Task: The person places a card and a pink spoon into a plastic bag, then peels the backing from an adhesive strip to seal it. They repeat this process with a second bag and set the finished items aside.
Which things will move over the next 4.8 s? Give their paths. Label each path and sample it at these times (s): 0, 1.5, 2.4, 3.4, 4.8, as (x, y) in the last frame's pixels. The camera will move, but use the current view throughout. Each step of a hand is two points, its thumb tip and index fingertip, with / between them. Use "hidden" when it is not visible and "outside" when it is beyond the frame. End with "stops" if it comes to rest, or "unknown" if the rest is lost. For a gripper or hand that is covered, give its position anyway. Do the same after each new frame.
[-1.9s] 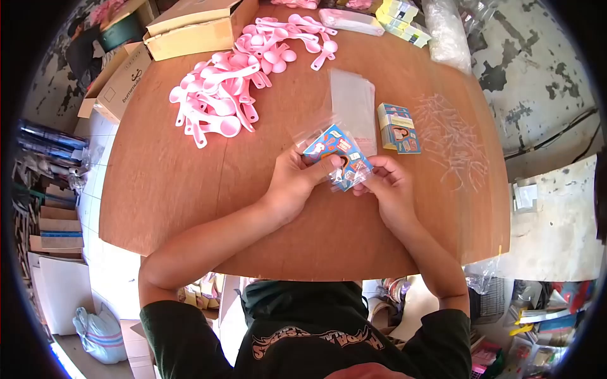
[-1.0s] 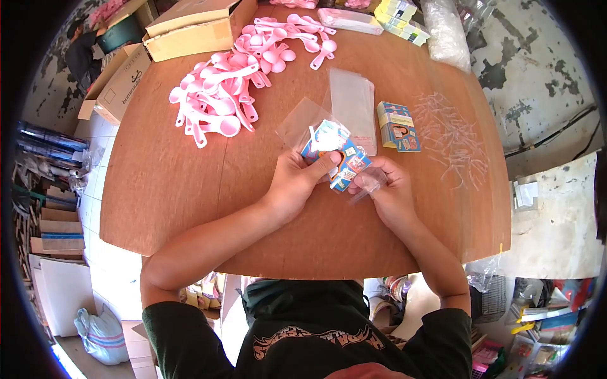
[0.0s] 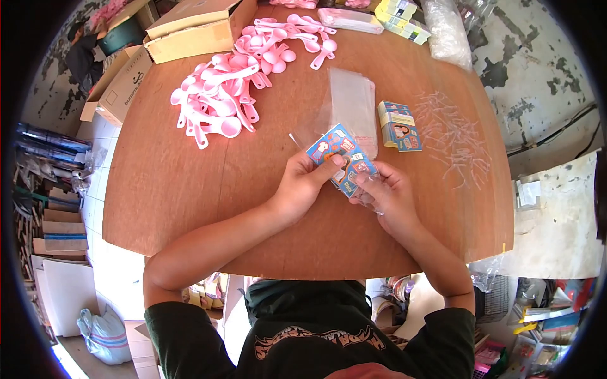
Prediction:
clear plastic bag: (339, 157) (302, 164) (304, 165) (337, 210) (350, 199)
blue printed card with yellow back: (341, 159) (294, 140) (289, 139) (330, 236) (330, 225)
pink plastic spoon: (323, 54) (319, 40) (322, 198) (357, 222) (352, 206)
left hand: (339, 157)/(349, 150) (296, 121)/(315, 121) (279, 112)/(305, 116) (305, 160)/(352, 156) (341, 182)/(354, 145)
right hand: (360, 173)/(356, 170) (321, 49)/(319, 47) (349, 221)/(352, 225) (362, 182)/(352, 172) (384, 140)/(389, 146)

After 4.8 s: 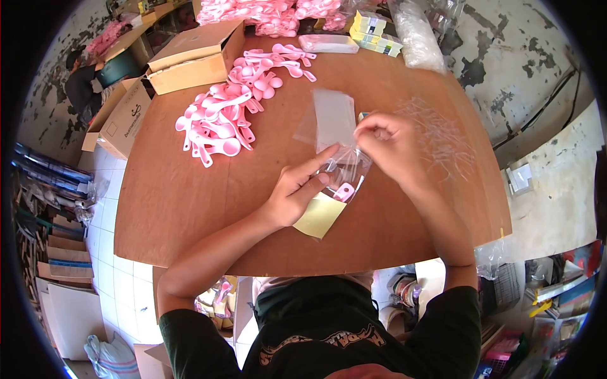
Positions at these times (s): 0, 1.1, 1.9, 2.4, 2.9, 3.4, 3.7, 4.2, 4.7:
clear plastic bag: (334, 191) (331, 170) (326, 182) (324, 182) hidden hidden hidden hidden hidden
blue printed card with yellow back: (320, 215) (325, 198) (324, 190) (323, 190) hidden hidden hidden hidden hidden
pink plastic spoon: (338, 198) (336, 172) (335, 167) (334, 166) hidden hidden hidden hidden hidden
clear plastic bag: (305, 125) (305, 125) (305, 125) (305, 125) (305, 125) (311, 118) (305, 144) (304, 162) (301, 162)
left hand: (326, 179)/(333, 148) (319, 156)/(318, 132) (306, 157)/(319, 155) (321, 171)/(321, 153) (250, 314)/(257, 310) (290, 208)/(302, 195) (305, 136)/(326, 150) (312, 162)/(309, 139) (310, 161)/(306, 138)
right hand: (354, 138)/(360, 143) (352, 166)/(345, 159) (350, 160)/(342, 158) (341, 169)/(341, 161) (342, 160)/(345, 141) (313, 141)/(313, 133) (322, 181)/(321, 174) (380, 144)/(396, 144) (404, 142)/(403, 142)

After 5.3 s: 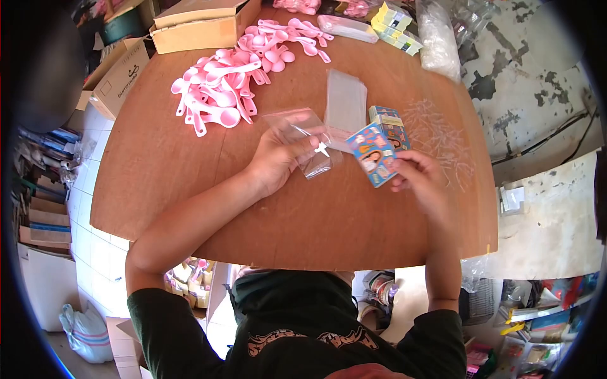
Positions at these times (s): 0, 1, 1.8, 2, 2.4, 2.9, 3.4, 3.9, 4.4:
clear plastic bag: (300, 142) (282, 119) (293, 139) (293, 133) (308, 144) (307, 136) (313, 152) (319, 157) (302, 151)
blue printed card with yellow back: (375, 154) (317, 156) (310, 148) (307, 145) (309, 136) (316, 139) (314, 150) (309, 147) (292, 132)
left hand: (316, 142)/(312, 117) (297, 125)/(288, 109) (309, 135)/(306, 119) (310, 135)/(312, 124) (323, 149)/(332, 146) (329, 156)/(343, 149) (314, 143)/(326, 130) (322, 152)/(334, 139) (305, 138)/(315, 124)
right hand: (396, 161)/(393, 158) (340, 163)/(336, 162) (338, 159)/(333, 150) (332, 166)/(328, 155) (330, 164)/(334, 154) (341, 163)/(336, 160) (336, 166)/(330, 171) (330, 171)/(326, 176) unknown

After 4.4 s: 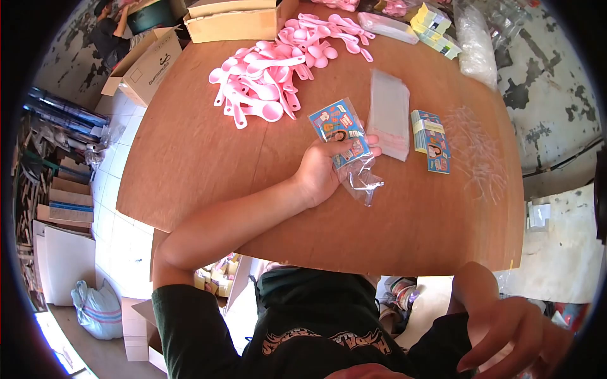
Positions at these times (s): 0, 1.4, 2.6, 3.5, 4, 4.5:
clear plastic bag: (347, 152) (330, 129) (332, 137) (370, 152) (423, 124) (378, 200)
blue printed card with yellow back: (340, 133) (319, 113) (312, 115) (354, 135) (401, 130) (360, 224)
pink plastic spoon: (361, 51) (421, 56) (378, 210) (380, 161) (420, 131) (378, 205)
left hand: (353, 139)/(362, 125) (329, 104)/(335, 101) (310, 92)/(324, 101) (343, 114)/(376, 130) (344, 119)/(352, 113) (387, 187)/(401, 163)

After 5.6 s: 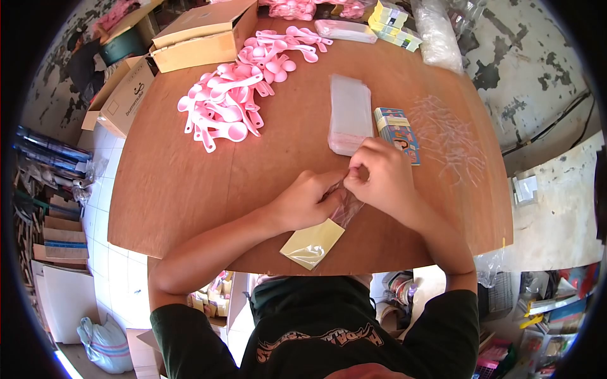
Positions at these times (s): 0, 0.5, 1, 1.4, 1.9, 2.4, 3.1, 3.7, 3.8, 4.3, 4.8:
clear plastic bag: (325, 221) (328, 209) (325, 219) (326, 219) (334, 205) (335, 206) (333, 208) (335, 205) (335, 206) (334, 208) (331, 179)
blue printed card with yellow back: (312, 244) (313, 234) (313, 239) (314, 241) (321, 229) (321, 230) (321, 231) (321, 231) (321, 231) (320, 232) (322, 205)
pink plastic spoon: hidden (331, 204) (331, 202) (331, 200) (330, 198) (332, 199) (331, 199) (333, 200) (333, 201) (332, 200) (324, 177)
thin adhesive backing strip: hidden hidden hidden (346, 174) (415, 111) hidden hidden hidden hidden hidden hidden
left hand: (341, 193)/(353, 182) (335, 184)/(346, 167) (335, 191)/(347, 173) (338, 189)/(348, 181) (336, 177)/(347, 157) (339, 179)/(348, 162) (340, 176)/(346, 168) (344, 178)/(351, 168) (344, 178)/(350, 169) (343, 180)/(349, 170) (327, 146)/(334, 150)
right hand: (357, 170)/(360, 169) (381, 145)/(379, 141) (351, 171)/(359, 169) (356, 168)/(361, 166) (426, 94)/(420, 98) (441, 100)/(440, 98) (452, 98)/(447, 94) (446, 103)/(441, 103) (447, 102)/(442, 101) (455, 97)/(449, 95) (366, 162)/(356, 153)

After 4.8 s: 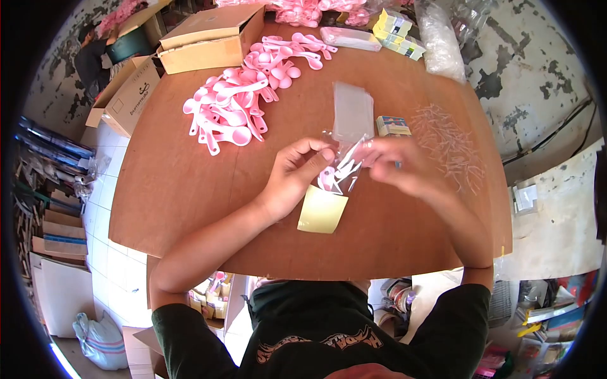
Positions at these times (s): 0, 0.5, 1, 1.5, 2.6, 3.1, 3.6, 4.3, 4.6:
clear plastic bag: (332, 185) (347, 126) (348, 173) (343, 191) (339, 202) (344, 196) hidden hidden hidden
blue printed card with yellow back: (322, 210) (347, 153) (342, 200) (338, 211) (335, 211) (342, 204) hidden hidden hidden
pink plastic spoon: (325, 183) (337, 135) (338, 175) (335, 187) (331, 185) (335, 178) hidden hidden hidden
clear plastic bag: hidden hidden hidden hidden hidden hidden (371, 125) (362, 124) (317, 135)
left hand: (329, 153)/(335, 157) (328, 162)/(306, 113) (347, 185)/(348, 164) (334, 172)/(341, 169) (320, 172)/(332, 174) (338, 189)/(339, 167) (247, 316)/(259, 306) (344, 178)/(347, 159) (322, 145)/(334, 143)
right hand: (366, 170)/(357, 161) (368, 126)/(368, 119) (365, 172)/(361, 168) (361, 174)/(356, 171) (372, 186)/(359, 184) (360, 193)/(363, 175) (384, 158)/(384, 141) (358, 170)/(370, 142) (343, 204)/(338, 176)

